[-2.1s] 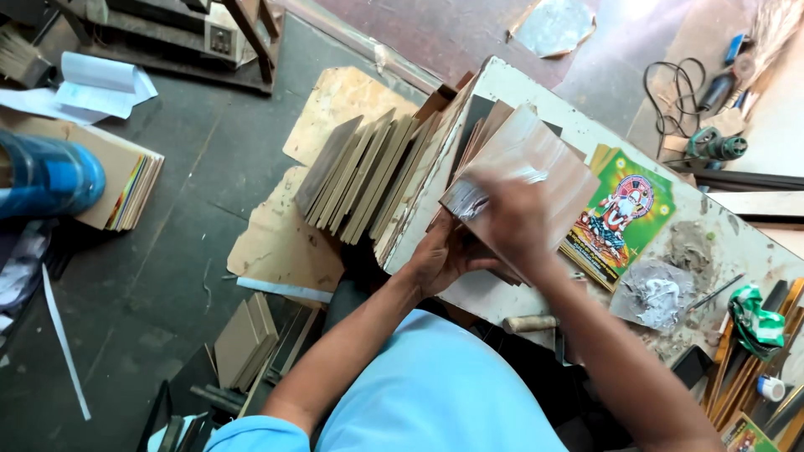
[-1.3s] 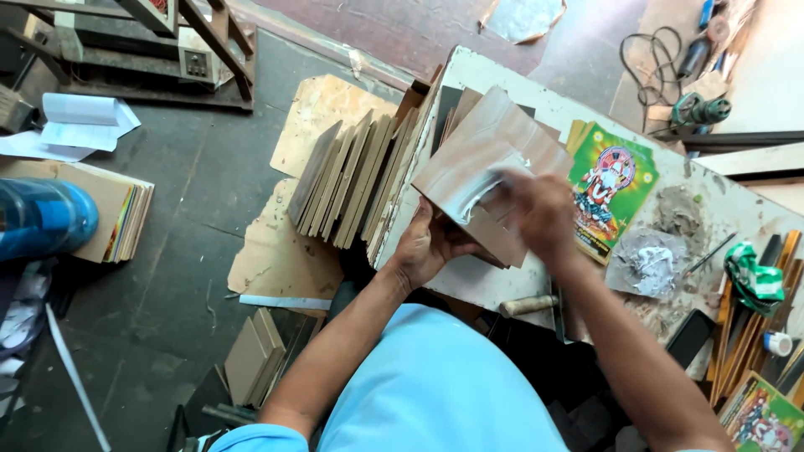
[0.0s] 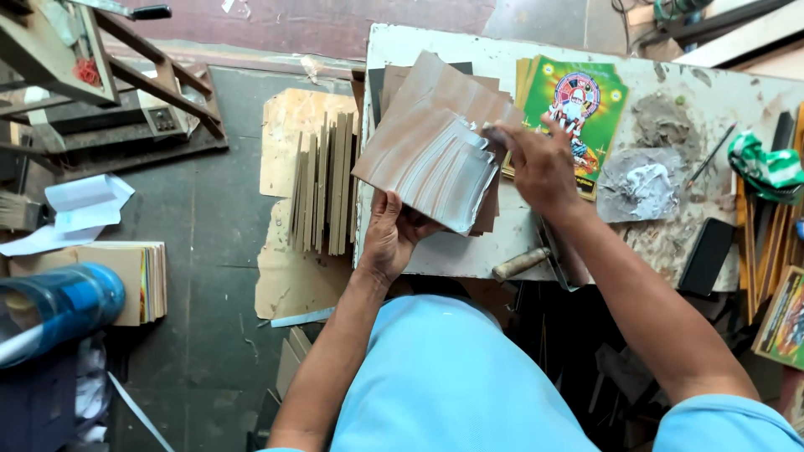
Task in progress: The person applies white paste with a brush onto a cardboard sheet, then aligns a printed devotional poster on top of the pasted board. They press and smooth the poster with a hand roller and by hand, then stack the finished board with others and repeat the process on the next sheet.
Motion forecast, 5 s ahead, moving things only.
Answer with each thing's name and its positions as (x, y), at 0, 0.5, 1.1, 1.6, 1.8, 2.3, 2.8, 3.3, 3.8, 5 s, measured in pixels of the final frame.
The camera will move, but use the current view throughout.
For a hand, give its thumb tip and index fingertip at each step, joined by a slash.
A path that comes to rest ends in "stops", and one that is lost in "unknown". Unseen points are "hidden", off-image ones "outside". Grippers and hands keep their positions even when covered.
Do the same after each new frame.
flat paste scraper: (496, 136) (489, 178) (532, 216) (485, 76) (435, 66) (456, 89) (407, 202) (397, 220) (406, 231) (543, 142)
left hand: (391, 192)/(404, 173) (381, 189)/(402, 172) (371, 190)/(394, 175) (349, 190)/(402, 175) (356, 192)/(409, 172) (352, 193)/(403, 174) (357, 190)/(408, 181) (358, 191)/(411, 178) (359, 192)/(413, 180) (374, 189)/(407, 175)
right hand: (512, 147)/(496, 130) (508, 206)/(503, 186) (533, 226)/(520, 212) (488, 81)/(489, 75) (448, 71)/(446, 62) (465, 102)/(458, 92) (437, 190)/(418, 174) (434, 208)/(412, 191) (452, 222)/(419, 212) (544, 159)/(536, 140)

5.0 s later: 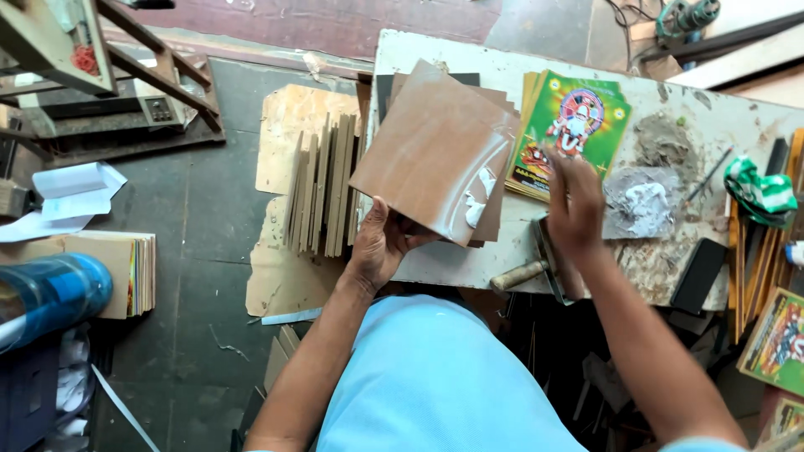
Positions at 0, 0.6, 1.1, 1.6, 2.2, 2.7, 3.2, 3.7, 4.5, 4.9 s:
brown cardboard sheet: (435, 151) (436, 145) (433, 152) (432, 148) (439, 142) (451, 144) (443, 144) stops
flat paste scraper: (550, 158) (432, 244) (525, 216) (494, 138) (636, 222) (650, 212) (654, 225) stops
green devotional poster: (572, 136) (572, 136) (572, 136) (572, 136) (572, 136) (572, 136) (572, 136) (572, 136) (572, 136) (596, 130)
left hand: (378, 198)/(411, 183) (378, 195)/(406, 184) (374, 197)/(406, 185) (377, 198)/(401, 186) (392, 202)/(403, 196) (421, 214)/(424, 229) (385, 206)/(394, 224) (413, 196)/(372, 160) (416, 229)/(383, 182) (381, 196)/(354, 163)
right hand: (550, 175)/(543, 155) (458, 240)/(436, 224) (525, 224)/(518, 202) (508, 149)/(491, 133) (636, 228)/(637, 219) (602, 223)/(627, 197) (619, 204)/(640, 194) (590, 194)/(603, 203) (585, 193)/(594, 200) (627, 193)/(631, 193)

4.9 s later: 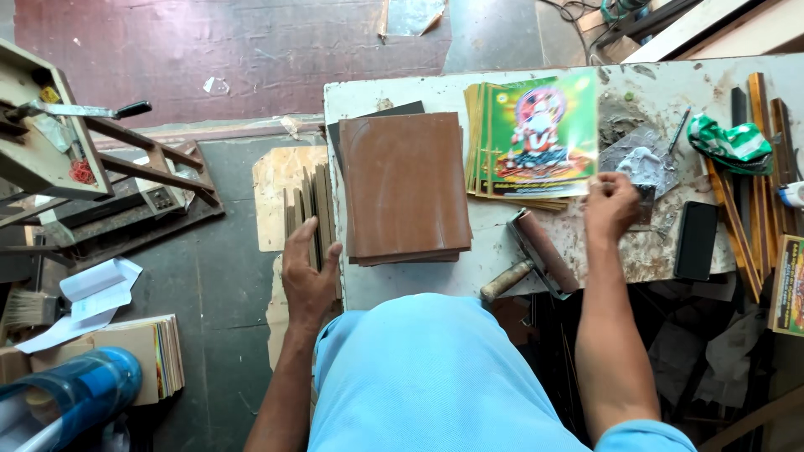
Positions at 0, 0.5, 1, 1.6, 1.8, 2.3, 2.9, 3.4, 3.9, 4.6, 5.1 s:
green devotional poster: (543, 133) (446, 122) (405, 167) (401, 166) (404, 170) (405, 166) (408, 168) (405, 167) (406, 170) (409, 164) (408, 164)
left hand: (342, 244)/(314, 220) (370, 213)/(362, 198) (357, 234)/(351, 235) (356, 233)/(351, 236) (356, 233)/(349, 236) (357, 228)/(349, 233) (360, 229)/(354, 232) (357, 228)/(349, 231) (358, 230)/(350, 232) (356, 153)/(346, 156) (350, 113)/(345, 118)
right hand: (594, 183)/(598, 181) (518, 199)/(524, 199) (470, 225)/(473, 223) (468, 218)/(471, 219) (466, 223)/(469, 224) (467, 221)/(473, 222) (469, 222)/(475, 224) (466, 220)/(473, 221) (467, 220)/(473, 223) (460, 142)/(470, 144) (451, 105)/(458, 101)

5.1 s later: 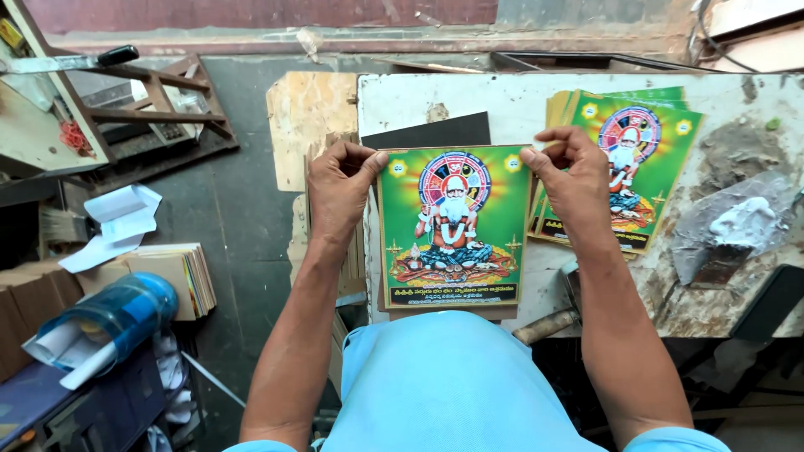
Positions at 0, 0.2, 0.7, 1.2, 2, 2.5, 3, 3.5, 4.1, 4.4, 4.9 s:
green devotional poster: (454, 226) (454, 226) (453, 230) (459, 260) (453, 233) stops
hand roller with wooden handle: (568, 301) (568, 301) (568, 301) (568, 301) (568, 301) (589, 281) (516, 281) (511, 160) (480, 293) (459, 209) (438, 279)
left hand: (384, 156)/(377, 158) (384, 154)/(377, 140) (390, 197)/(362, 160) (381, 293)/(395, 241) (404, 293)/(380, 248) (421, 322)/(387, 277) (420, 320)/(386, 269) (407, 330)/(381, 274) (407, 329)/(378, 277) (401, 325)/(376, 271) (406, 316)/(369, 261)
right hand: (525, 154)/(535, 146) (523, 152)/(529, 140) (547, 186)/(565, 163) (542, 277)/(504, 246) (563, 308)/(556, 280) (583, 318)/(594, 314) (558, 300)/(557, 298) (549, 140)/(556, 168) (483, 284)/(488, 288) (459, 185)/(464, 193) (441, 289)/(445, 291)

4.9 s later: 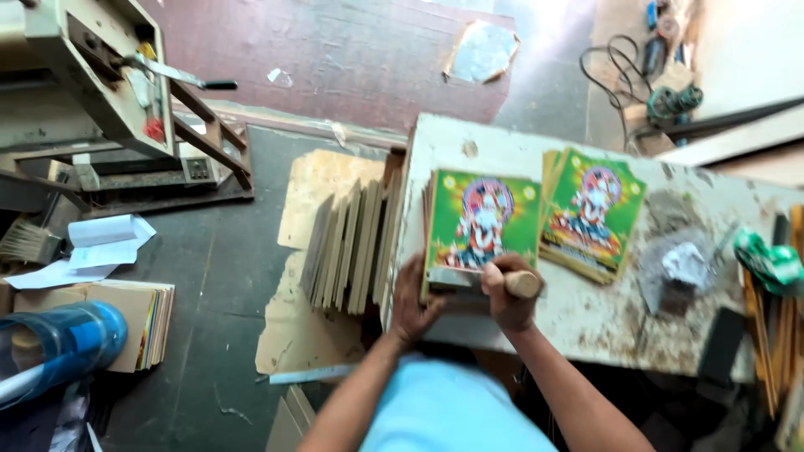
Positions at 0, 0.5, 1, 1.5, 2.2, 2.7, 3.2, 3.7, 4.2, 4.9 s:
green devotional poster: (482, 234) (482, 234) (482, 234) (482, 234) (482, 234) (482, 234) (482, 234) (491, 252) (585, 291) outside
hand roller with wooden handle: (470, 284) (469, 313) (445, 264) (464, 200) (549, 201) (553, 301) (599, 346) (610, 364) (626, 373) (626, 373)
left hand: (447, 301)/(420, 253) (496, 370)/(505, 339) (493, 334)/(495, 304) (486, 323)/(496, 300) (503, 327)/(507, 300) (512, 346)/(502, 312) (472, 309)/(449, 289) (437, 294)/(426, 294) (519, 319)/(510, 294) (323, 220)/(323, 227)
right hand: (491, 263)/(493, 266) (482, 263)/(480, 257) (430, 233)/(438, 237) (481, 157)/(484, 171) (595, 148)/(589, 155) (593, 249)/(577, 262) (637, 339)/(633, 343) (541, 400)/(565, 357) (618, 372)/(586, 350) outside

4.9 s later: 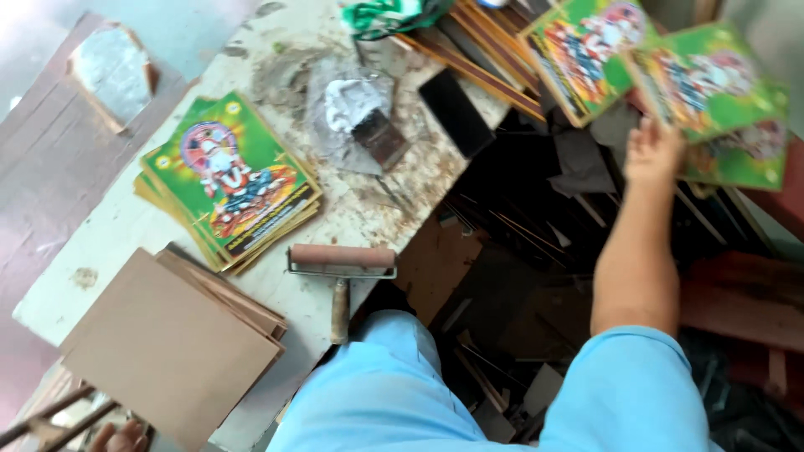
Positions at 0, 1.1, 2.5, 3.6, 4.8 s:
flat paste scraper: (381, 138) (381, 138) (381, 138) (381, 138) (343, 64)
green devotional poster: (703, 82) (665, 84) stops
left hand: (109, 410)/(131, 401) outside (124, 447)/(103, 445) (137, 421)/(111, 417) (375, 173)/(361, 141)
right hand: (676, 118)/(661, 114) (440, 130)/(474, 99) (443, 123)/(475, 93) (383, 171)/(402, 123) (342, 60)/(334, 52)

